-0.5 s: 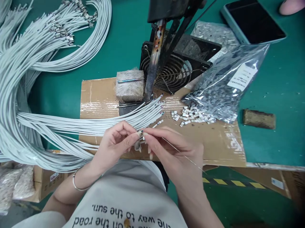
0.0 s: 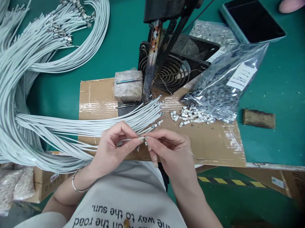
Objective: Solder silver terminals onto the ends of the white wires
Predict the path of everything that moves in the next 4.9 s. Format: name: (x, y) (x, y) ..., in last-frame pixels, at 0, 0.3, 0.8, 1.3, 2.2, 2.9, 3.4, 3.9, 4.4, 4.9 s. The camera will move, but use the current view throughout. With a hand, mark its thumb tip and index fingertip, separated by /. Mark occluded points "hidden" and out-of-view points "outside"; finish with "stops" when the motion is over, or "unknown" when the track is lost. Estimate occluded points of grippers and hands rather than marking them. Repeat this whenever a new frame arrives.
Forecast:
white wire: (126, 140) (125, 142) (127, 138) (127, 136) (126, 131) (127, 129) stops
thin solder wire: (179, 146) (187, 151) (178, 152) (180, 151) (182, 148) (183, 147) (186, 151) (188, 142) stops
small silver terminal: (145, 137) (143, 140) (145, 134) (144, 133) (147, 130) (146, 129) (153, 127) (148, 126) stops
left hand: (143, 140)/(134, 142) (145, 140)/(136, 146) (144, 132)/(136, 142) (141, 130)/(137, 136) (140, 127)/(137, 133) (142, 127)/(139, 129) (141, 125)/(138, 129) (143, 127)/(143, 130) (143, 128)/(142, 132) (143, 128)/(142, 132)
right hand: (144, 137)/(144, 139) (145, 141)/(147, 145) (145, 137)/(145, 141) (146, 136)/(144, 136) (150, 131)/(147, 129) (148, 130)/(146, 128) (156, 130)/(154, 126) (154, 126)/(153, 124) (151, 127)/(148, 125) (151, 126)/(147, 125)

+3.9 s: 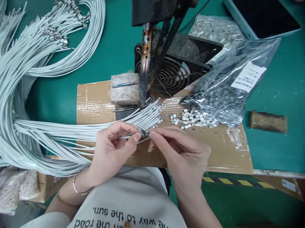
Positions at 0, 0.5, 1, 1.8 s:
white wire: (124, 137) (125, 137) (124, 137) (122, 123)
small silver terminal: (145, 134) (143, 134) (143, 134) (140, 118)
left hand: (140, 134)/(139, 137) (140, 134)/(139, 139) (140, 134)/(138, 140) (136, 120)/(134, 123)
right hand: (151, 133)/(149, 132) (148, 134)/(144, 133) (148, 133)/(143, 133) (153, 132)/(157, 136)

